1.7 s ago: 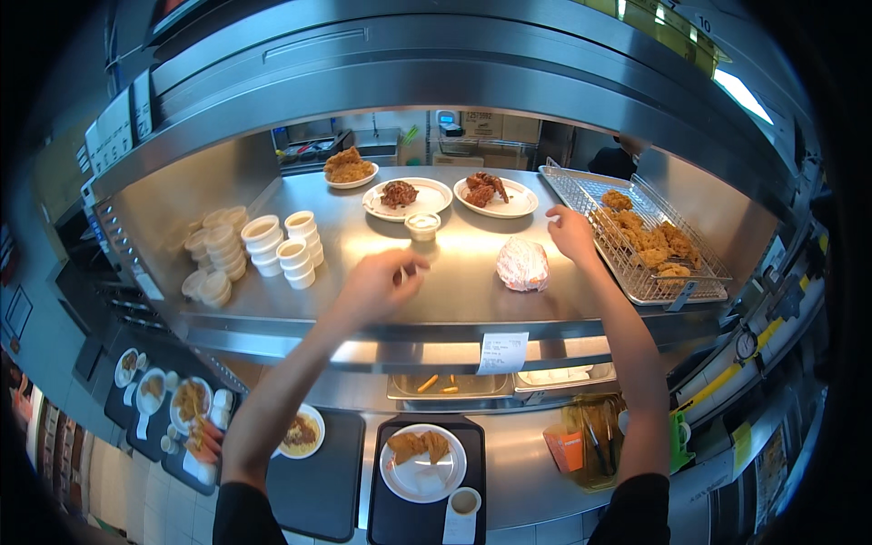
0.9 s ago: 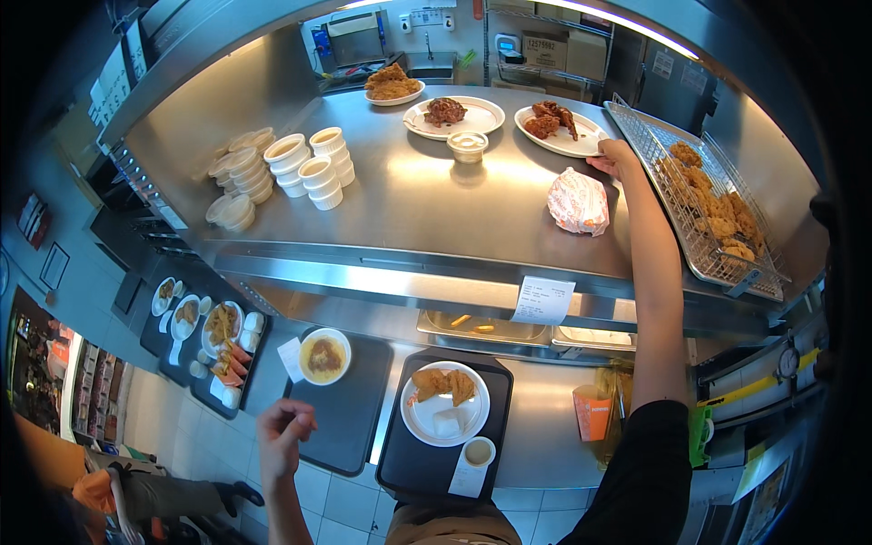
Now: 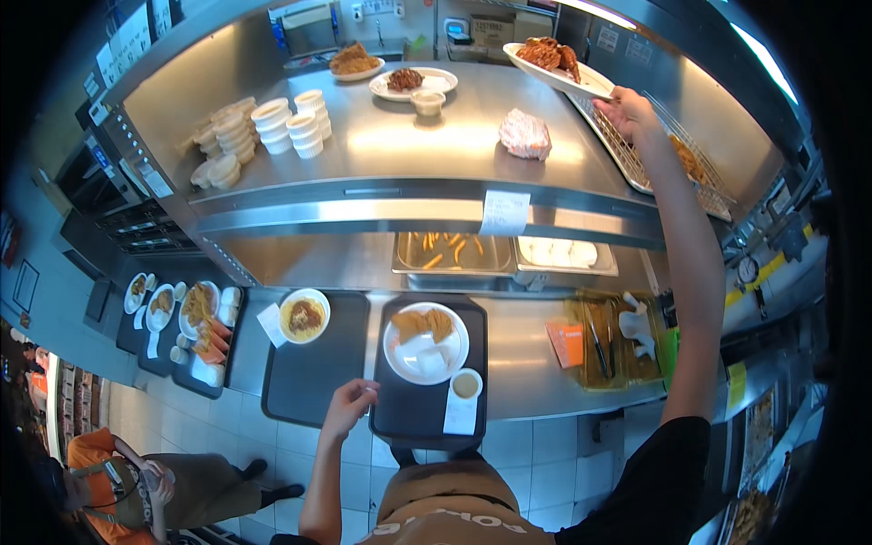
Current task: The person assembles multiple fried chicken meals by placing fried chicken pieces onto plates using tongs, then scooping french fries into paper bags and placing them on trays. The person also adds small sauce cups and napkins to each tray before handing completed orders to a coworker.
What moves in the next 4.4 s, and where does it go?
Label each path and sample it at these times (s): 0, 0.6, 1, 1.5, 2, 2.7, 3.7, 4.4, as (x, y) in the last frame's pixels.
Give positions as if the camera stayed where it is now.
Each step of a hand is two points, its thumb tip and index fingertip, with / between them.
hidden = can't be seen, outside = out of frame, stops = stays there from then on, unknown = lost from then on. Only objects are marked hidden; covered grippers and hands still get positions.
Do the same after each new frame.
white plate with two sauced chicken pieces: (559, 69) (607, 145) (581, 159) (554, 144) stops
white plate with one sauced chicken piece: (413, 83) (413, 83) (413, 83) (413, 83) (413, 83) (386, 71) (327, 357) (304, 376)
paper-wrapped sandwich: (525, 135) (525, 135) (498, 120) (474, 114) stops
white wrapped rice portion: hidden hidden hidden hidden hidden hidden (588, 300) (482, 382)
left hand: (373, 394)/(376, 388) (496, 186)/(497, 162) (486, 120)/(493, 104) (366, 256)/(374, 252) (378, 95)/(365, 106) (344, 84)/(345, 87) (293, 417)/(286, 408) (288, 432)/(281, 428)
right hand: (609, 90)/(603, 94) (652, 180)/(645, 183) (618, 192)/(616, 190) (605, 189)/(603, 190) (591, 407)/(591, 407) (570, 258)/(573, 251) (597, 282)/(603, 275) (489, 393)/(488, 365)

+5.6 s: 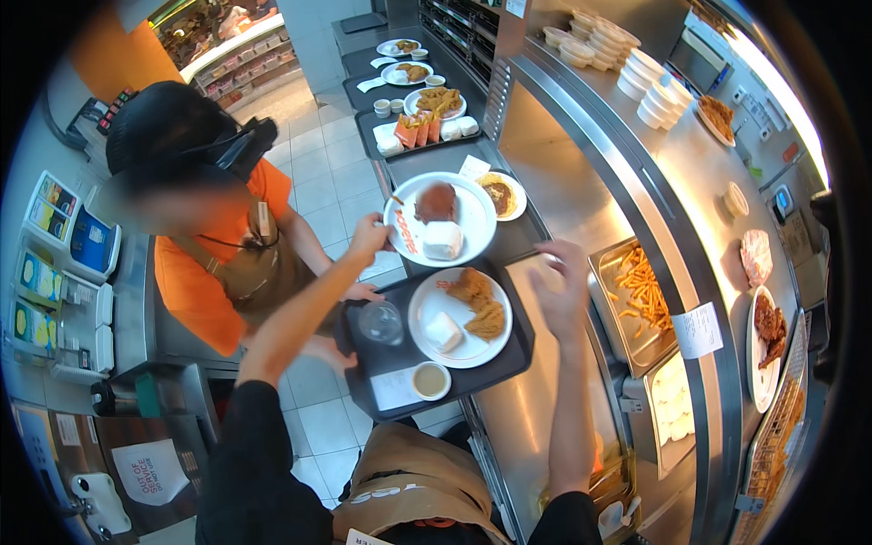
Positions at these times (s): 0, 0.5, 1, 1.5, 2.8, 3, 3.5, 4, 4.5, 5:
white plate with two sauced chicken pieces: (766, 347) (766, 347) (766, 347) (766, 347) (766, 347) (766, 347) (766, 347) (767, 353) (749, 391) (592, 406)
white plate with one sauced chicken piece: (440, 219) (429, 222) (445, 241) (432, 206) stops
white wrapped rice portion: (441, 241) (421, 241) (437, 258) (425, 220) stops
dark gray serving tray: (499, 232) (499, 232) (499, 232) (474, 232) (454, 200) stops
dark gray serving tray: hidden hidden hidden hidden (326, 157) (342, 151) (337, 226) (465, 343) (512, 361) (512, 361)
left hand: (394, 225)/(392, 221) (390, 214)/(391, 211) (405, 226)/(402, 228) (370, 256)/(373, 257) (348, 148)/(349, 148) (321, 160)/(318, 161) (266, 184)/(267, 184) (391, 369)/(400, 361) (498, 412)/(511, 414) (538, 404)/(556, 384)
right hand: (534, 278)/(543, 255) (509, 459)/(510, 456) (483, 350)/(488, 342) (513, 274)/(516, 276) (396, 387)/(394, 387) (351, 383)/(352, 382) (619, 443)/(620, 445) (761, 393)/(754, 405) (735, 431)/(734, 430) (550, 443)/(568, 461)

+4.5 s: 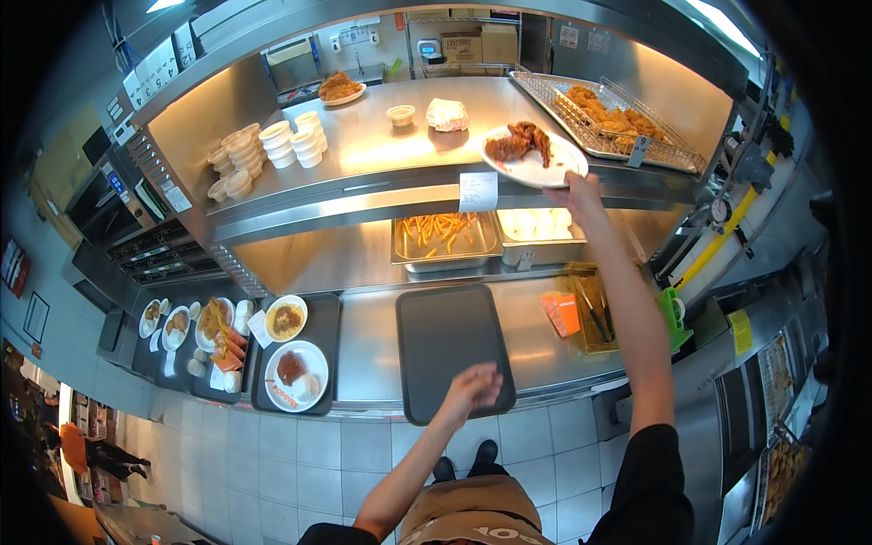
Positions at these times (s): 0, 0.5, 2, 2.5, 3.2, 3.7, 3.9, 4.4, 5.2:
white plate with two sauced chicken pieces: (534, 155) (501, 297) (435, 323) stops
paper-wrapped sandwich: (447, 114) (447, 114) (447, 114) (447, 114) (435, 124) (443, 172) (424, 339) (479, 383) (479, 384)
white wrapped rice portion: hidden hidden (531, 272) (435, 343) stops
left hand: (487, 377)/(494, 367) (487, 341)/(477, 323) (398, 346)/(395, 332) (413, 125)/(414, 115) (439, 107)/(432, 114) (436, 172)/(434, 131) (412, 358)/(416, 319) (468, 390)/(460, 368) (399, 413)/(399, 394)
right hand: (564, 170)/(565, 170) (524, 337)/(546, 323) (520, 282)/(536, 262) (439, 359)/(440, 339) (530, 444)/(531, 442) (466, 411)/(466, 415) (443, 406)/(447, 408) (443, 424)/(442, 426) (450, 443)/(445, 444)

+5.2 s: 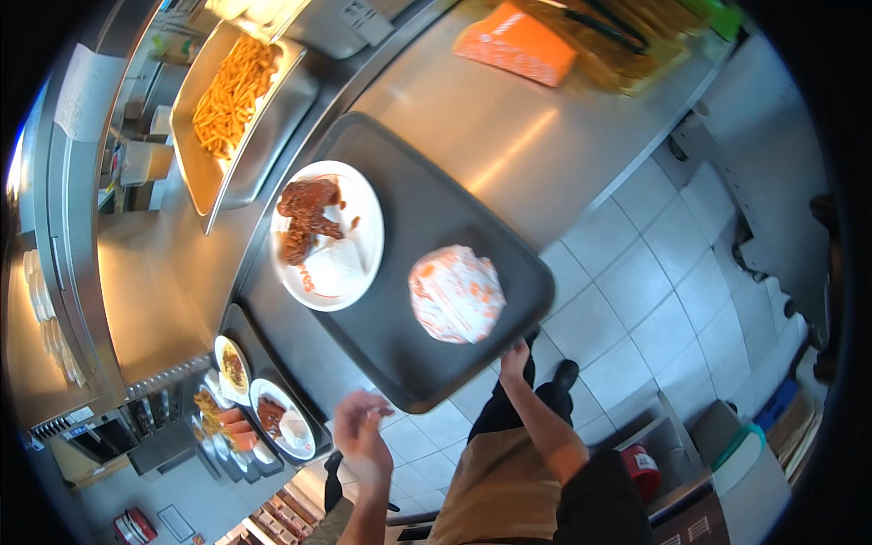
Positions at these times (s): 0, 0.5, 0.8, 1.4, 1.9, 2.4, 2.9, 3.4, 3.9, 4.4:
paper-wrapped sandwich: (456, 293) (456, 293) (456, 293) (456, 293) (456, 293) (456, 293) (456, 293) (456, 293) (480, 257) (317, 367)
orange and white Popeyes paper bag: hidden (582, 475) (526, 519) (390, 445) (289, 504) (328, 241) (492, 129) (485, 28) (486, 70) (442, 123)
left hand: (379, 416)/(361, 385) (546, 498)/(556, 480) outside/(451, 523) (319, 410)/(305, 376) (271, 537)/(263, 521) (420, 287)/(420, 265) (511, 126)/(512, 116) (366, 241)/(394, 157) (490, 250)/(445, 242) (298, 382)/(287, 328)
right hand: (510, 329)/(504, 334) (609, 474)/(624, 454) (618, 490)/(614, 489) (438, 486)/(402, 477) (269, 472)/(297, 472) (255, 464)/(208, 457) (432, 10)/(279, 82) outside outside (540, 43)/(440, 31)

